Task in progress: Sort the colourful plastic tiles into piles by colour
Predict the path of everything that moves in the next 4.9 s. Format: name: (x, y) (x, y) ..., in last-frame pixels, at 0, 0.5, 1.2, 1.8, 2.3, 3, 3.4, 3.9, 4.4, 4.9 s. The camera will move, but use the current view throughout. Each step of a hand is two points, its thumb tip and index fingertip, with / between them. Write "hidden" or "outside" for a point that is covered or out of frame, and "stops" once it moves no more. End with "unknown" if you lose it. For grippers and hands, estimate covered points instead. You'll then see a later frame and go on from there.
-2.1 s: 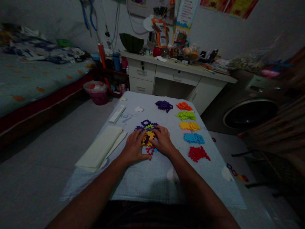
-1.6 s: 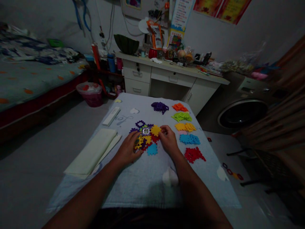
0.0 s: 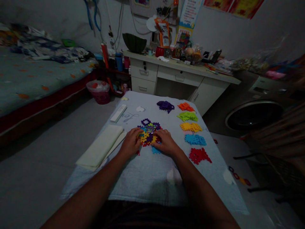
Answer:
yellow plastic tile: (154, 138) (156, 136) (168, 128) (196, 127) (195, 128) hidden hidden hidden hidden hidden
solid purple tile: (150, 137) (150, 137) (150, 137) (150, 137) (150, 137) (153, 133) (156, 131) (164, 108) (166, 107) hidden
right hand: (152, 144)/(152, 135) (157, 138)/(157, 138) (172, 127)/(170, 130) (198, 126)/(197, 125) (198, 127)/(197, 127) (155, 136)/(153, 130) (160, 133)/(160, 132) (168, 112)/(167, 112) (169, 110)/(168, 109) (160, 116)/(158, 114)

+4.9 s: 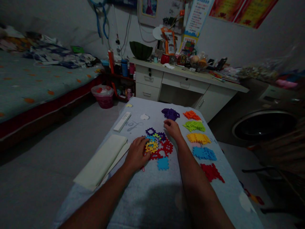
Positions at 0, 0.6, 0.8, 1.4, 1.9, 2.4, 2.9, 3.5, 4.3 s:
purple square frame tile: (151, 131) (152, 131) (153, 132) (164, 122) (165, 116) hidden hidden hidden hidden
purple patterned tile: (162, 136) (162, 136) (162, 136) (162, 136) (162, 136) (162, 136) (165, 135) (171, 129) (170, 117)
right hand: (165, 125)/(163, 123) (158, 136)/(151, 133) (159, 136)/(154, 134) (167, 120)/(164, 121) (168, 117)/(165, 114) (166, 128)/(164, 125) (167, 138)/(165, 134) (175, 129)/(175, 127) (172, 120)/(171, 116)

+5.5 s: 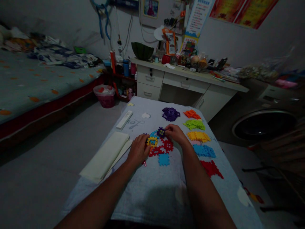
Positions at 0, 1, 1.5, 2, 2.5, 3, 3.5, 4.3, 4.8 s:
purple cut-out tile: (161, 132) (172, 116) hidden hidden hidden hidden hidden hidden hidden
lime green tile: (162, 133) (162, 133) (162, 133) (162, 134) (186, 121) (197, 122) hidden hidden hidden
red patterned tile: (169, 146) (169, 146) (169, 146) (169, 146) (169, 146) (169, 146) (169, 146) (183, 151) (222, 164)
right hand: (166, 133)/(166, 131) (173, 114)/(175, 113) (166, 131)/(166, 130) (165, 137)/(162, 135) (186, 124)/(184, 122) (198, 125)/(197, 125) (175, 137)/(173, 134) (187, 147)/(184, 147) (228, 169)/(225, 167)

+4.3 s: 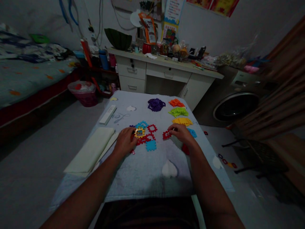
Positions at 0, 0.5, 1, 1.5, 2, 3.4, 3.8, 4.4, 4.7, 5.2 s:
red patterned tile: (167, 135) (200, 140) (197, 145) hidden hidden hidden hidden hidden hidden hidden
red square frame tile: (152, 128) (152, 128) (152, 128) (152, 128) (161, 130) hidden hidden hidden hidden hidden
solid light blue tile: (151, 146) (151, 146) (151, 146) (151, 146) (151, 146) (151, 145) (166, 138) (189, 132) hidden hidden
right hand: (170, 132)/(168, 132) (204, 144)/(203, 143) (205, 148)/(200, 147) (159, 131)/(153, 127) (166, 134)/(161, 132) (152, 152)/(151, 141) (168, 143)/(166, 133) (191, 135)/(191, 129) (172, 134)/(171, 128) (155, 143)/(149, 133)

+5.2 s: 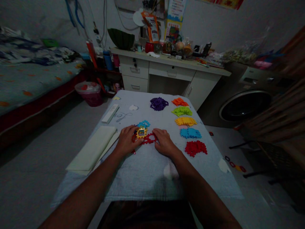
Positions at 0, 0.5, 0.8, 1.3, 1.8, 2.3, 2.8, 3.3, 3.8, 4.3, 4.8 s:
red round-hole tile: (152, 138) (164, 136) (187, 144) (187, 146) hidden hidden hidden hidden hidden hidden hidden
red plastic tile: (144, 141) (144, 141) (144, 141) (144, 141) (145, 139) (156, 140) (198, 145) (198, 145) hidden hidden hidden
left hand: (142, 139)/(139, 129) (143, 143)/(140, 129) (144, 141)/(140, 129) (144, 141)/(141, 129) (135, 139)/(139, 128) (134, 150)/(136, 131) (142, 147)/(139, 132) (140, 140)/(140, 131) (131, 138)/(135, 130) (129, 135)/(133, 128) (132, 136)/(135, 129)
right hand: (157, 143)/(151, 133) (168, 141)/(163, 133) (191, 148)/(186, 140) (188, 149)/(185, 141) (150, 144)/(147, 138) (164, 141)/(160, 141) (204, 146)/(201, 146) (204, 145)/(200, 145) (196, 143)/(192, 141) (143, 149)/(140, 146) (142, 149)/(139, 148)

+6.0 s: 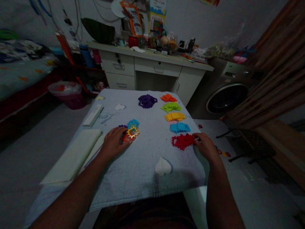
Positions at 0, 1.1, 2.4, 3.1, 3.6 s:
yellow square frame tile: (133, 132) (134, 137) (171, 115) hidden hidden
light blue cut-out tile: hidden hidden (137, 130) (140, 126) (149, 134)
left hand: (131, 140)/(128, 130) (133, 144)/(129, 130) (134, 143)/(129, 129) (125, 122)/(129, 120) (126, 124)/(129, 120)
right hand: (196, 140)/(191, 137) (136, 141)/(133, 133) (171, 116)/(167, 110) (140, 131)/(137, 127) (148, 124)/(146, 122)

